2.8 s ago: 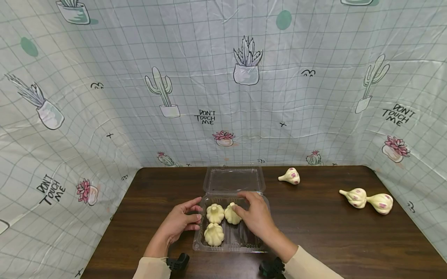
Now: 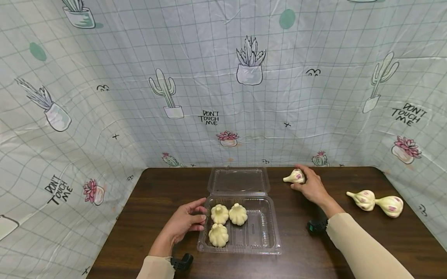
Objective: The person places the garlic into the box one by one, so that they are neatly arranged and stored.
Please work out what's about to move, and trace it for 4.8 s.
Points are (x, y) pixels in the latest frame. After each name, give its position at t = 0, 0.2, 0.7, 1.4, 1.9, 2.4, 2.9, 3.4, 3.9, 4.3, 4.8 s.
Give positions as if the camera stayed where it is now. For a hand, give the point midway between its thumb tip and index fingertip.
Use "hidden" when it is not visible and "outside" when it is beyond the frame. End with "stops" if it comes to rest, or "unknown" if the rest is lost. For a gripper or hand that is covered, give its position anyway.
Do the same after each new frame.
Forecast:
white garlic bulb: (297, 177) (297, 177) (296, 179) (302, 181) (302, 182) (297, 185) (294, 187) (286, 188) (273, 197) (259, 214) (253, 228)
right hand: (294, 174) (294, 174) (295, 174) (300, 179) (297, 179) (294, 182) (292, 184) (287, 184) (275, 192) (259, 210) (252, 221)

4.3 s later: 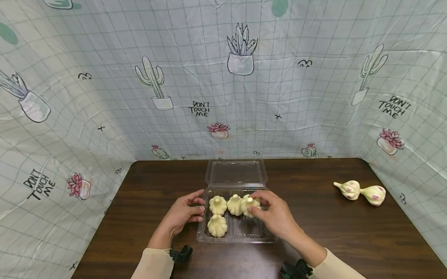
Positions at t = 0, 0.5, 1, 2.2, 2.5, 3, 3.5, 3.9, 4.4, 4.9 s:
white garlic bulb: (250, 205) (243, 219) (241, 222) (239, 227) stops
right hand: (250, 202) (242, 213) (240, 217) (238, 222) (238, 223) (240, 221) (242, 222) (241, 219) (259, 196) (293, 180)

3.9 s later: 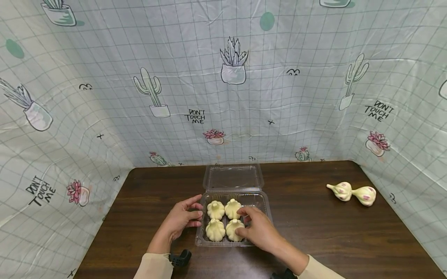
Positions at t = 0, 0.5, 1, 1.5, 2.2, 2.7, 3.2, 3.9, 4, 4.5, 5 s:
white garlic bulb: (342, 191) (342, 191) (342, 191) (342, 190) (342, 189) (336, 189) (331, 188) (328, 188) (328, 188) (326, 188) (322, 187)
right hand: (237, 222) (254, 198) (286, 182) (319, 178) (336, 178) (335, 183) (330, 183) (328, 183) (327, 183) (325, 184) (320, 183)

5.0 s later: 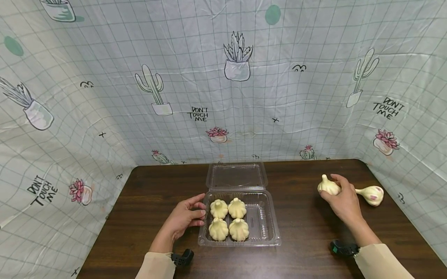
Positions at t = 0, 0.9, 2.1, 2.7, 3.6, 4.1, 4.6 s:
white garlic bulb: (328, 187) (318, 186) (297, 186) (285, 186) (262, 195) (259, 200) (258, 204)
right hand: (326, 182) (317, 181) (298, 180) (286, 180) (264, 190) (260, 194) (258, 199)

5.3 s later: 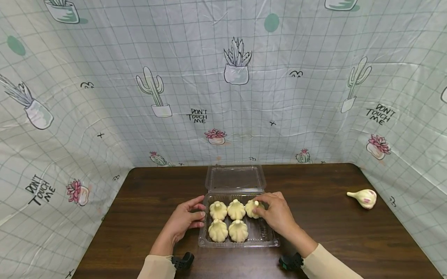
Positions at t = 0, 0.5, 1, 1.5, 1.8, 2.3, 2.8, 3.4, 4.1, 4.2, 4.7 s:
white garlic bulb: (365, 198) (365, 198) (365, 198) (365, 198) (365, 198) (365, 198) (365, 195) (362, 196) (364, 198) (363, 197) (353, 194)
right hand: (254, 204) (255, 203) (261, 196) (293, 183) (315, 179) (347, 180) (357, 186) (358, 191) (361, 193) (359, 192) (347, 187)

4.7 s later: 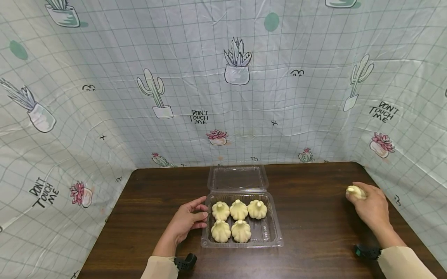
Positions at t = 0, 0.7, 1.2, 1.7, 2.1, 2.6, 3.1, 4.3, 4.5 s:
white garlic bulb: (357, 193) (336, 189) (322, 189) (305, 193) (290, 199) (274, 207) (263, 222) (261, 230) (261, 230)
right hand: (350, 187) (334, 185) (322, 184) (305, 187) (291, 194) (275, 203) (264, 217) (260, 225) (260, 225)

